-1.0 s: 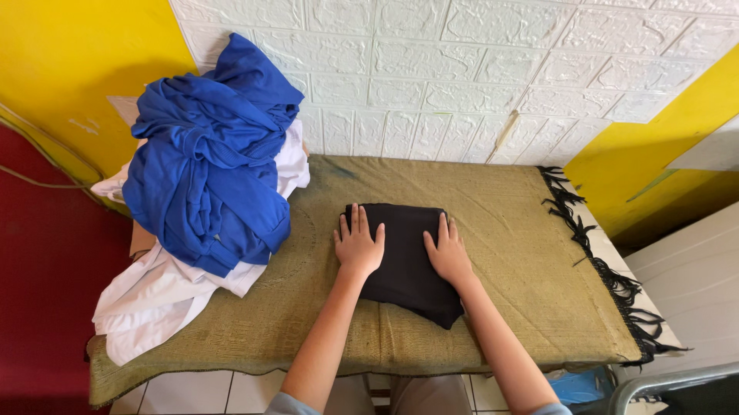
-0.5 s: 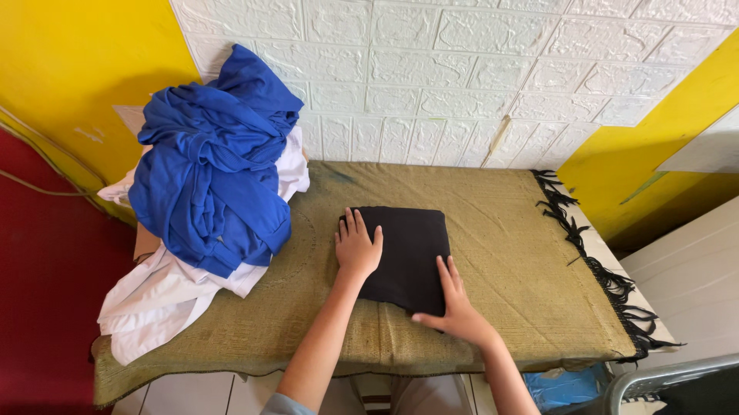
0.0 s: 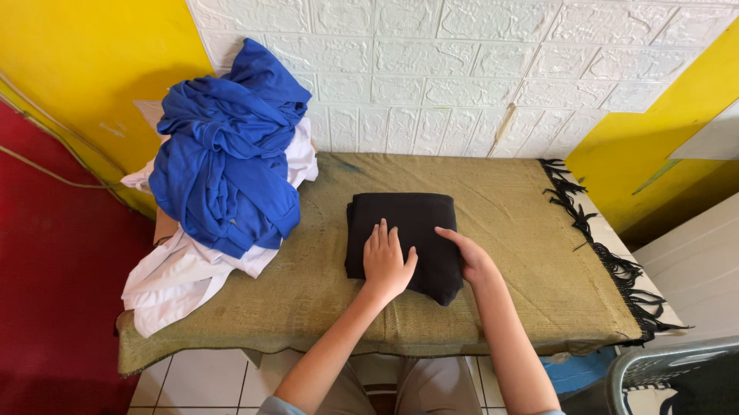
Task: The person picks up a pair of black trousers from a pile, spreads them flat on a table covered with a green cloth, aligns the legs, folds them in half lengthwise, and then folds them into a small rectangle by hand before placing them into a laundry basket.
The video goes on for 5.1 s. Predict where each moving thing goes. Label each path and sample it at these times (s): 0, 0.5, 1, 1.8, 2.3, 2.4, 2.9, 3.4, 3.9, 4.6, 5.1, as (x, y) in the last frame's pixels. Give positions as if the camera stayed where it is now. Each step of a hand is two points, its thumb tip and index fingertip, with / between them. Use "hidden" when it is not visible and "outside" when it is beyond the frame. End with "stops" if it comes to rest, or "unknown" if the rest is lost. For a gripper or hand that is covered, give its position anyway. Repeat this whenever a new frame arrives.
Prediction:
folded black trousers: (406, 242) (419, 207) (392, 237) (413, 234) stops
left hand: (412, 247)/(392, 226) (348, 174)/(391, 177) (335, 193)/(375, 185) (385, 214)/(377, 207) (385, 222)/(380, 205) (399, 235)/(396, 213) (373, 251)/(352, 228) (406, 211)/(403, 195) (350, 200)/(342, 209) (374, 210)/(365, 238) (372, 212)/(362, 234)
right hand: (443, 231)/(437, 237) (425, 220)/(418, 200) (440, 234)/(445, 234) (445, 212)/(451, 195) (431, 222)/(435, 208) (406, 240)/(407, 215) (450, 241)/(465, 224) (406, 211)/(412, 193) (452, 197)/(465, 195) (451, 208)/(457, 225) (445, 205)/(439, 213)

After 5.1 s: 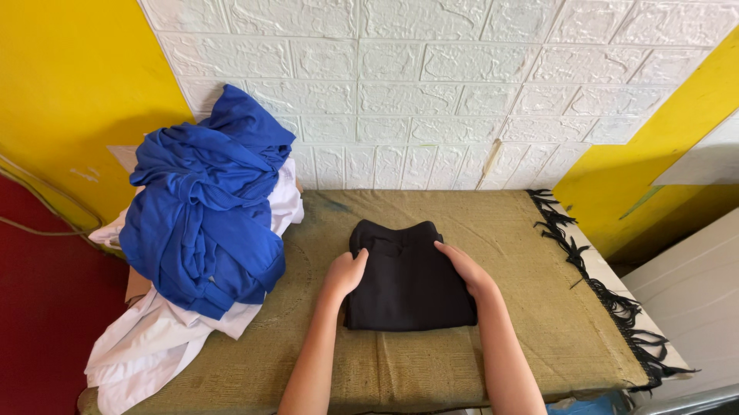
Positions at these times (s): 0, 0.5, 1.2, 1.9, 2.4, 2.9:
folded black trousers: (406, 279) (407, 279) (627, 354) outside outside outside
left hand: (364, 252)/(354, 274) (361, 246)/(346, 251) (577, 285)/(564, 277) outside/(676, 406) outside outside
right hand: (439, 243)/(433, 251) (432, 253)/(433, 255) (710, 366)/(700, 339) outside outside outside

